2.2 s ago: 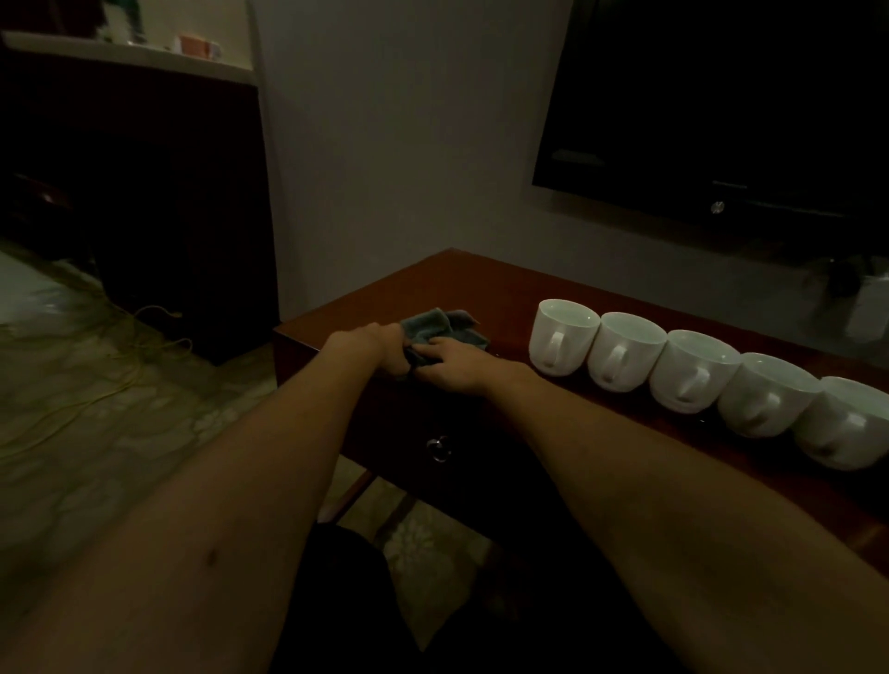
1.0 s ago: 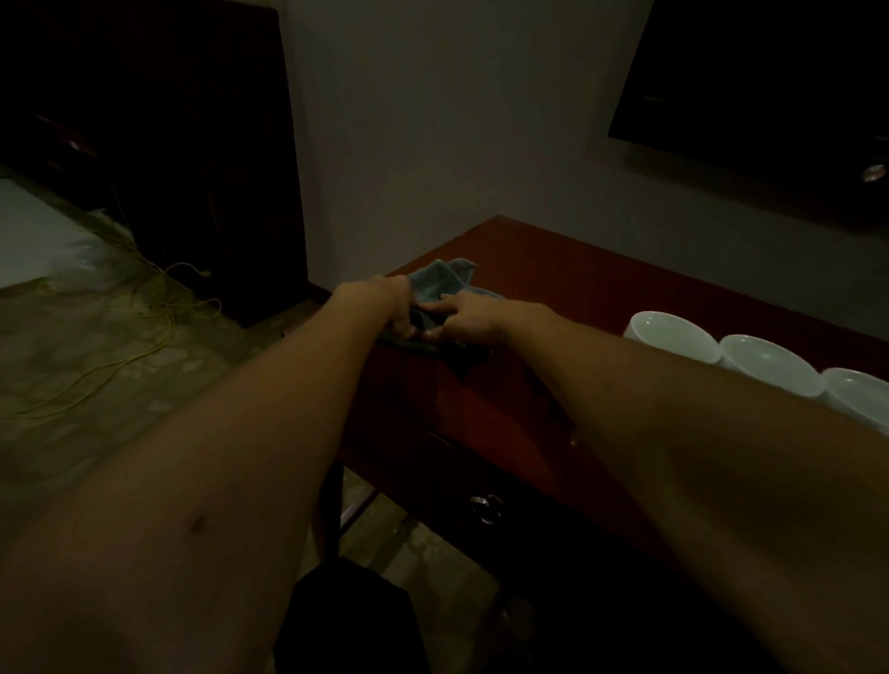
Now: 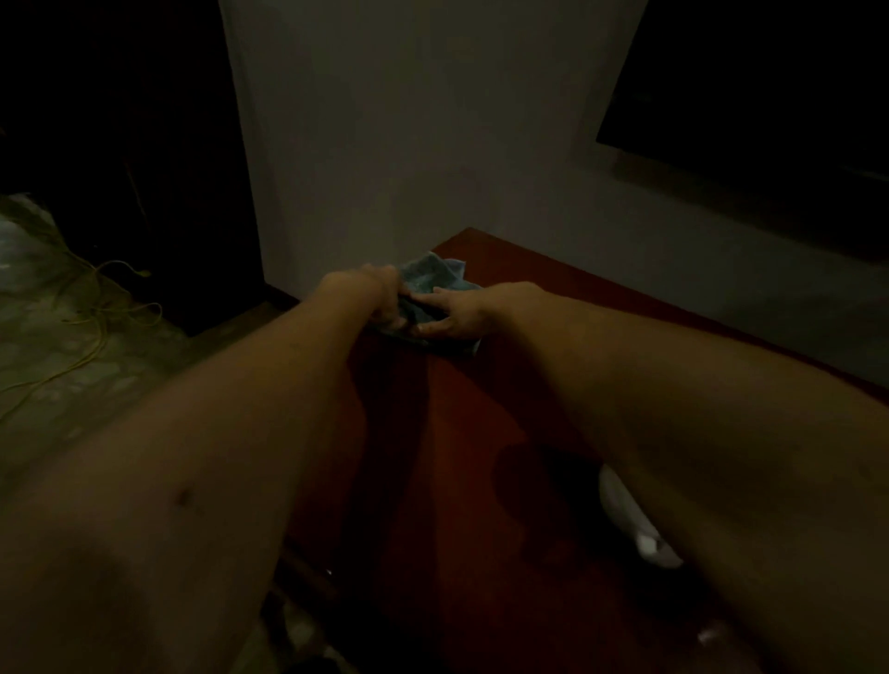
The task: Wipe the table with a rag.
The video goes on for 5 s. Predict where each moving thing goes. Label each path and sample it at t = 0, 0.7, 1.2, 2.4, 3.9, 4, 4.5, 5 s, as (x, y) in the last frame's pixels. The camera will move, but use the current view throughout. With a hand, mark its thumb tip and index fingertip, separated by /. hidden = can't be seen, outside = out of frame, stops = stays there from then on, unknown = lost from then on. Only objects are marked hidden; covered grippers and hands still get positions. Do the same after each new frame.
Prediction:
blue-green rag: (431, 292) (488, 257) (498, 248) (681, 343) (775, 376) (814, 384) outside outside
left hand: (404, 326)/(409, 300) (464, 285)/(456, 258) (478, 274)/(470, 252) (650, 357)/(640, 332) (780, 411)/(779, 327) (811, 424)/(806, 347) outside outside
right hand: (414, 329)/(411, 292) (479, 283)/(475, 256) (475, 276)/(480, 252) (691, 381)/(670, 339) (784, 415)/(758, 366) (817, 424)/(788, 373) outside outside

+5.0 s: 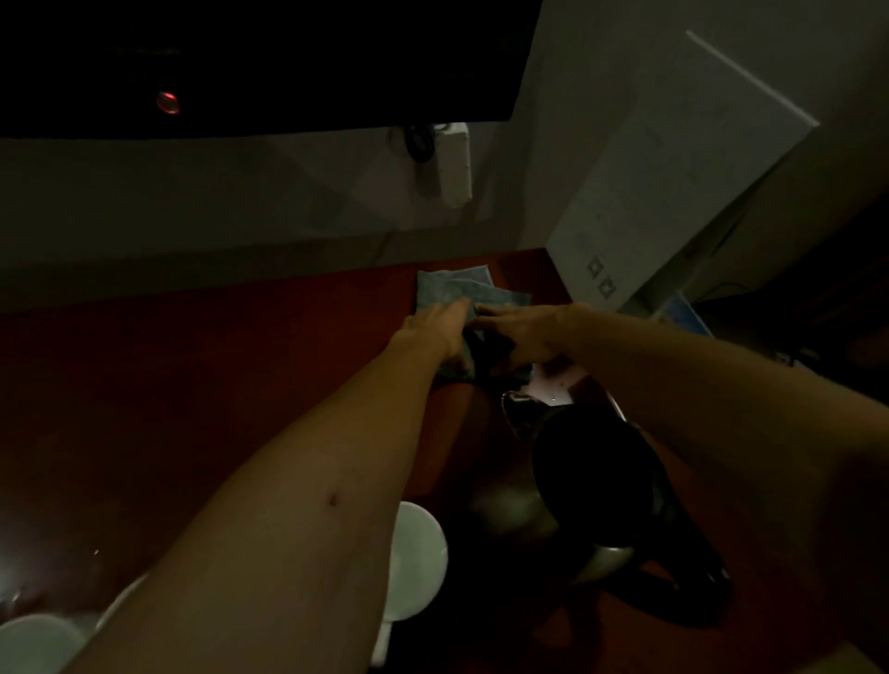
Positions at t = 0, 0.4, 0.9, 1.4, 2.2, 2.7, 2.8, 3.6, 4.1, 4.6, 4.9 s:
blue-green rag: (472, 320) (494, 325) (508, 365) (508, 351) (560, 377) (589, 392) (591, 393) (605, 406) (603, 425) (647, 496) (680, 531)
left hand: (468, 369)/(465, 304) (488, 366)/(493, 297) (490, 407)/(508, 349) (489, 384)/(504, 326) (556, 383)/(548, 370) (569, 403)/(560, 408) (583, 405)/(571, 411) (585, 421)/(591, 395) (584, 434)/(578, 432) (633, 484)/(621, 481) (641, 487)/(630, 477)
right hand: (490, 377)/(461, 318) (519, 386)/(487, 329) (547, 438)/(498, 377) (529, 411)/(498, 352) (561, 457)/(543, 394) (593, 468)/(572, 419) (594, 471)/(573, 423) (573, 461)/(571, 417) (588, 509)/(578, 440) (626, 569)/(612, 487) (713, 605)/(690, 528)

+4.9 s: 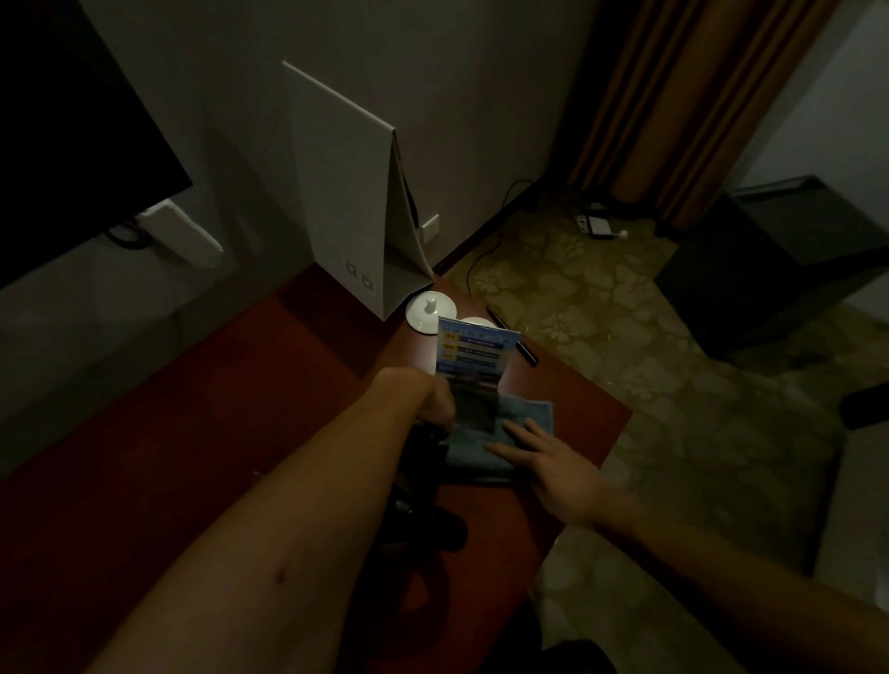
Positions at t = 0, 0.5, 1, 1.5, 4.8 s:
blue-green rag: (486, 439) (486, 432) (539, 418) (515, 462) (473, 445)
left hand: (445, 429)/(446, 420) (445, 442)/(440, 435) (517, 443)/(505, 418) (496, 497)/(484, 450) (432, 483)/(419, 453)
right hand: (524, 474)/(491, 433) (473, 470)/(468, 424) (540, 456)/(530, 415) (513, 508)/(496, 464) (465, 483)/(445, 443)

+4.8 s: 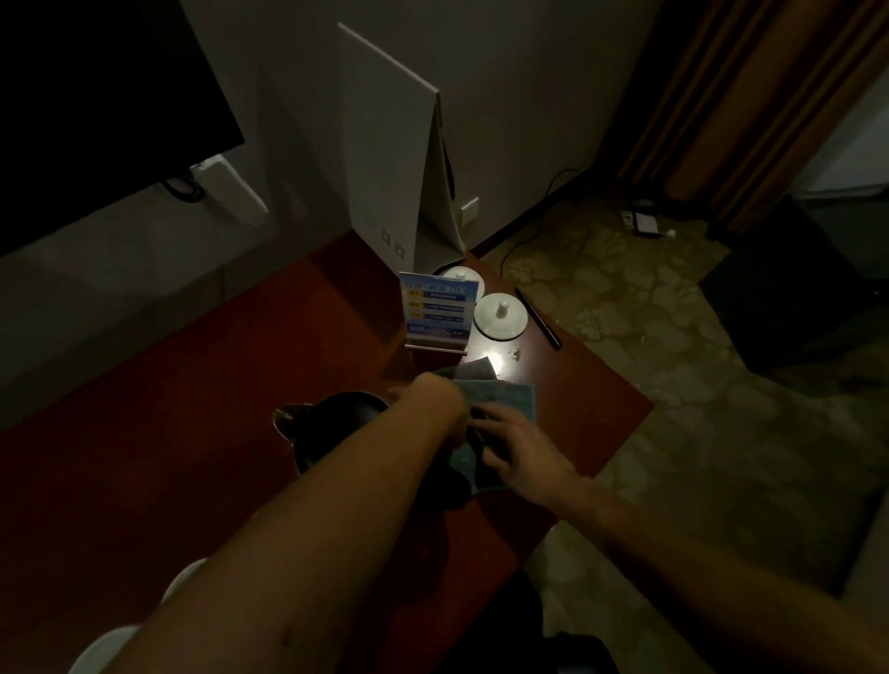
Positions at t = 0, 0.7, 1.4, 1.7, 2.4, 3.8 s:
blue-green rag: (486, 417) (531, 396) (529, 449) (514, 507) (390, 604) outside
left hand: (443, 447)/(433, 419) (519, 458)/(509, 411) (538, 528)/(517, 480) (525, 590)/(505, 535) outside/(387, 649) unknown
right hand: (475, 453)/(460, 413) (521, 448)/(511, 397) (534, 521)/(511, 463) (517, 585)/(492, 519) outside/(366, 639) outside

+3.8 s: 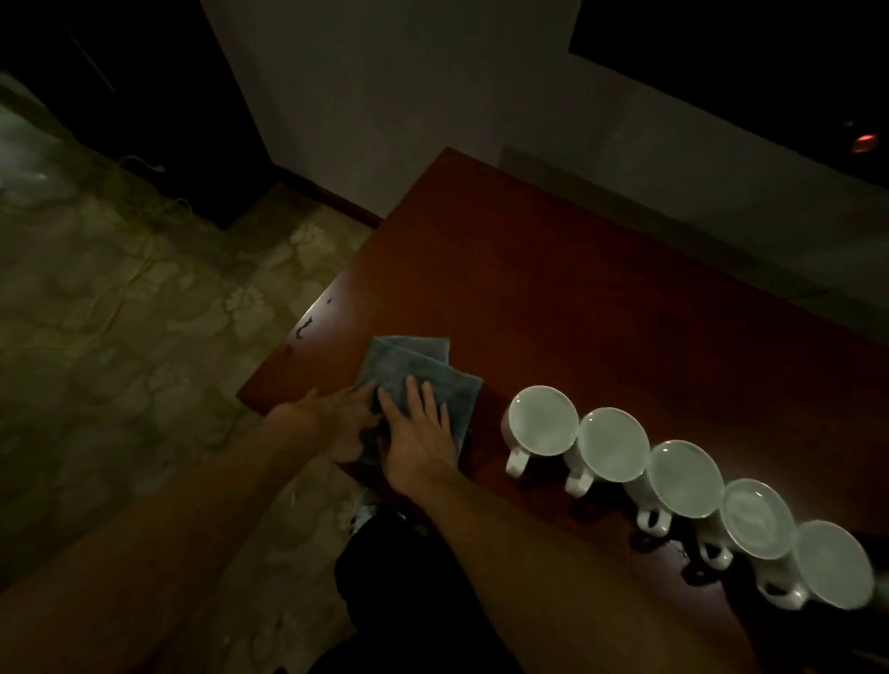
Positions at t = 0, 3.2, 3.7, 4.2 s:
blue-green rag: (414, 393) hidden hidden outside

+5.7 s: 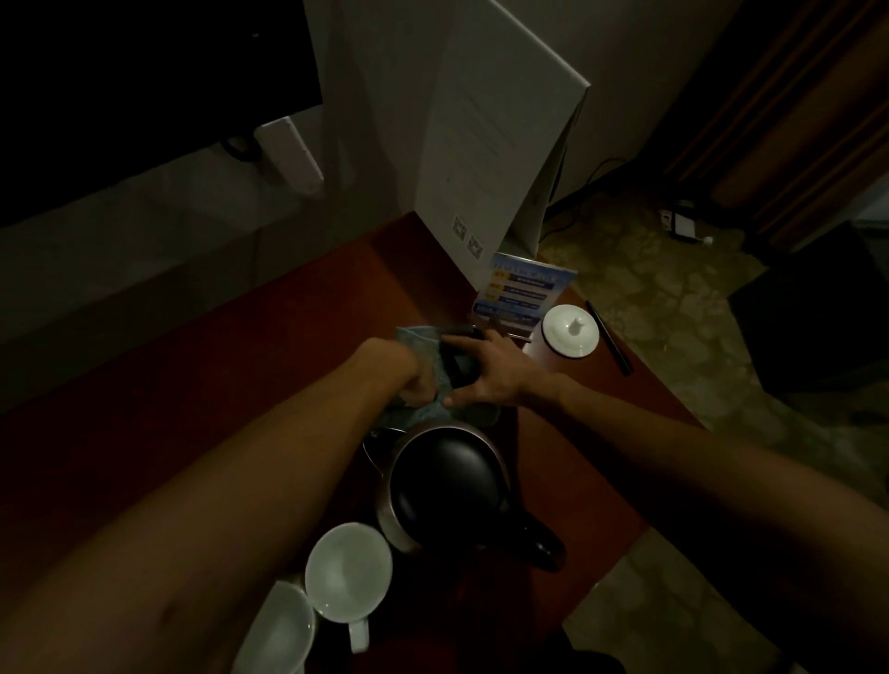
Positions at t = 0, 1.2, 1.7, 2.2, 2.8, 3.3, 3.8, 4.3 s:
blue-green rag: (442, 372) (616, 426) (660, 434) (666, 476) stops
steel kettle with black lid: (444, 489) (444, 489) (444, 489) (444, 489) (449, 465) (451, 411) (448, 388) (471, 422)
left hand: (416, 398)/(420, 398) (567, 421)/(556, 408) (608, 456)/(605, 447) (508, 366)/(497, 351) (437, 410)/(397, 410) (449, 492)/(362, 377) (459, 475)/(353, 378) (479, 529)/(383, 407)
right hand: (445, 401)/(445, 336) (579, 454)/(574, 404) (617, 466)/(616, 414) (568, 569)/(537, 467) (510, 543)/(507, 446) (520, 463)/(502, 392) (504, 439)/(494, 354) (532, 494)/(521, 401)

